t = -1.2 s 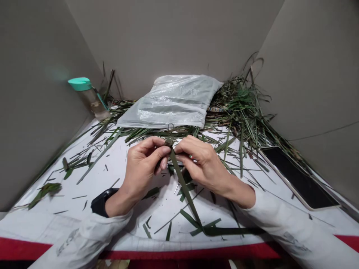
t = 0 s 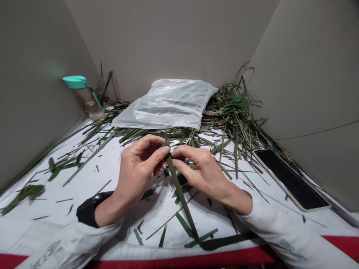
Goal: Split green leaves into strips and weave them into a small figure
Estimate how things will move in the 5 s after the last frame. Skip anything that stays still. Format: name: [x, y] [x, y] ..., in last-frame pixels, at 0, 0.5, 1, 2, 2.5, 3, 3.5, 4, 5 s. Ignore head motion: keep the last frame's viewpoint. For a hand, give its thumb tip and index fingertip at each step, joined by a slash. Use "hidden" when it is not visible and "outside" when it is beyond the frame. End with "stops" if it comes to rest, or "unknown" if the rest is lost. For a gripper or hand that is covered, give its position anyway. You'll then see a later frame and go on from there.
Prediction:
green woven leaf figure with loop and long strips: [168, 153] [171, 157] [171, 159] [171, 158] [168, 161] [169, 154] [155, 140] [137, 133] [135, 131]
left hand: [170, 148]/[167, 147] [176, 151]/[167, 150] [174, 147]/[169, 152] [175, 150]/[167, 153] [173, 150]/[163, 153] [173, 146]/[168, 148] [152, 132]/[149, 134] [135, 123]/[133, 130] [136, 126]/[131, 133]
right hand: [172, 160]/[168, 167] [172, 162]/[171, 172] [172, 161]/[177, 169] [168, 159]/[172, 167] [166, 164]/[176, 172] [170, 157]/[169, 165] [175, 151]/[172, 152] [173, 151]/[158, 156] [153, 145]/[147, 146]

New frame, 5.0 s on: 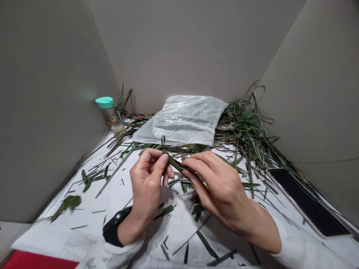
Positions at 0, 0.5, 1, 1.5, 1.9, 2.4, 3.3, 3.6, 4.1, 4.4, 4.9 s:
green woven leaf figure with loop and long strips: [169, 158] [171, 160] [177, 157] [179, 157] [180, 158] [178, 159] [181, 159] stops
left hand: [169, 154]/[165, 159] [170, 156]/[166, 162] [174, 158]/[176, 159] [175, 159]/[178, 160] [176, 159]/[179, 159] [175, 159]/[175, 161] [178, 162]/[180, 165] stops
right hand: [186, 173]/[180, 172] [177, 168]/[177, 169] [178, 165]/[181, 171] [184, 160]/[181, 167] [186, 159]/[185, 168] [185, 161]/[180, 166] [187, 161]/[182, 165] [188, 161]/[184, 164] [188, 160]/[186, 164] [189, 160]/[184, 164] [191, 160]/[187, 165]

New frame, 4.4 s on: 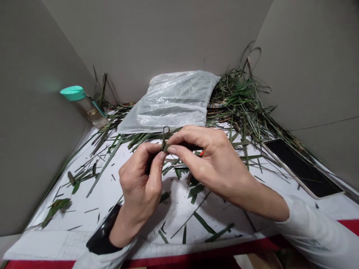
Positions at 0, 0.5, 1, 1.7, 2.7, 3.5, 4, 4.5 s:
green woven leaf figure with loop and long strips: [164, 146] [165, 146] [165, 148] [170, 150] [173, 151] [163, 147] stops
left hand: [163, 153]/[164, 151] [162, 153]/[166, 151] [166, 154]/[170, 151] [169, 157]/[175, 154] [168, 154]/[176, 153] [160, 150]/[165, 151] [159, 152]/[163, 152] [162, 153]/[169, 154]
right hand: [171, 146]/[166, 152] [173, 146]/[170, 152] [180, 147]/[169, 156] [176, 145]/[174, 152] [175, 144]/[178, 152] [170, 149]/[168, 157] stops

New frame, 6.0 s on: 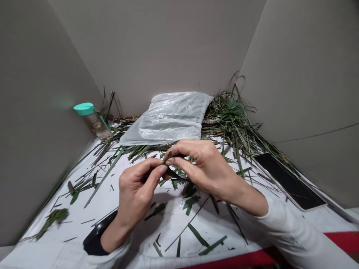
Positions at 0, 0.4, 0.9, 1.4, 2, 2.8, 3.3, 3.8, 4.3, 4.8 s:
green woven leaf figure with loop and long strips: [165, 163] [161, 160] [160, 144] [158, 124] [188, 137] [188, 146] [182, 140] [189, 140] [192, 135] [183, 135]
left hand: [164, 166]/[168, 172] [159, 160]/[160, 167] [156, 142]/[157, 151] [157, 120]/[157, 129] [184, 141]/[183, 154] [185, 144]/[188, 157] [178, 141]/[183, 150] [185, 145]/[188, 156] [184, 148]/[190, 158] [177, 141]/[181, 147]
right hand: [170, 159]/[166, 165] [170, 157]/[166, 161] [195, 134]/[181, 133] [194, 130]/[185, 146] [192, 129]/[193, 155] [187, 138]/[203, 158] [181, 152]/[184, 161] [199, 128]/[205, 150] [199, 126]/[199, 143] [190, 139]/[184, 149]

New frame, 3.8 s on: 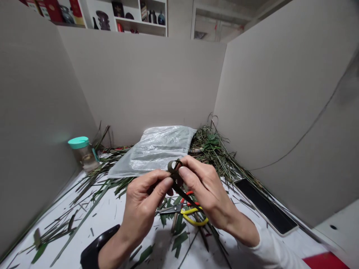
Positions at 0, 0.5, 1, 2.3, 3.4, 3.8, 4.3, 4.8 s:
green woven leaf figure with loop and long strips: [174, 174] [176, 170] [171, 170] [163, 171] [170, 176] [170, 175] [165, 170] [169, 172]
left hand: [172, 178]/[175, 187] [171, 181]/[176, 189] [166, 175]/[169, 180] [161, 170]/[162, 174] [166, 177]/[168, 181] [170, 176]/[168, 168] [165, 172]/[164, 160] [166, 178]/[166, 164]
right hand: [180, 166]/[185, 182] [180, 165]/[182, 176] [175, 174]/[172, 181] [167, 186]/[172, 197] [178, 180]/[178, 190] [184, 173]/[178, 181] [173, 184]/[174, 183] [178, 182]/[181, 189]

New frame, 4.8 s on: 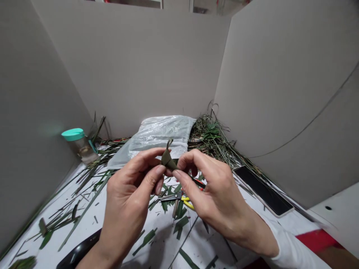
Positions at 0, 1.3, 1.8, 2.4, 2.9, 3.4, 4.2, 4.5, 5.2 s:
green woven leaf figure with loop and long strips: [168, 161] [164, 166] [163, 168] [169, 181] [178, 179] [180, 173] [167, 172] [166, 170] [169, 170]
left hand: [165, 166]/[164, 152] [162, 164]/[162, 164] [162, 164]/[160, 171] [172, 167]/[170, 173] [182, 172]/[179, 182] [182, 172]/[180, 177] [169, 165]/[167, 166] [166, 163]/[168, 163] [166, 165]/[163, 163]
right hand: [178, 171]/[181, 177] [164, 182]/[168, 194] [166, 180]/[169, 193] [173, 174]/[178, 185] [181, 166]/[179, 170] [189, 160]/[186, 165] [171, 174]/[169, 172] [171, 176]/[170, 169] [169, 172]/[170, 176]

